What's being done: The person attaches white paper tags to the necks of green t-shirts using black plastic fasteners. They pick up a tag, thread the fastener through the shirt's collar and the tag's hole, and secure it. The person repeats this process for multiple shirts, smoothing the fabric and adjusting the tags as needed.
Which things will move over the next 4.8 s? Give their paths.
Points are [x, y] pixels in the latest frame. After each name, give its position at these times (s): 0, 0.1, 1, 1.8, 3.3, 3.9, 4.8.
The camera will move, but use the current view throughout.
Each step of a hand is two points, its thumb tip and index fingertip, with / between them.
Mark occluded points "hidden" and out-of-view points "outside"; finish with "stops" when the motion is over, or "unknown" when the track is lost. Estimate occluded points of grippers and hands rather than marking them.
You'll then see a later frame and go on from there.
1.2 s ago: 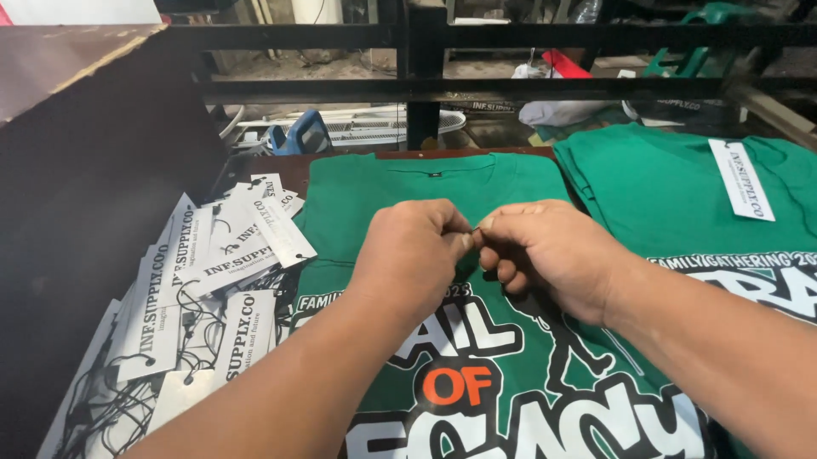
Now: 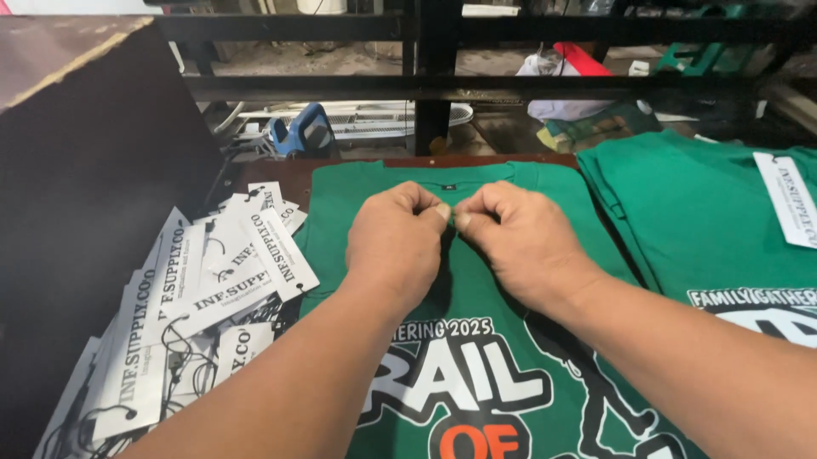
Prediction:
left hand: [436, 216]/[445, 226] [436, 217]/[445, 229] [447, 225]/[457, 224] [437, 221]/[442, 231] [429, 201]/[436, 214] stops
right hand: [461, 214]/[458, 220] [462, 216]/[460, 221] [467, 222]/[462, 230] [472, 229]/[465, 213] [478, 246]/[463, 225] [468, 239]/[462, 210] [468, 238]/[462, 210]

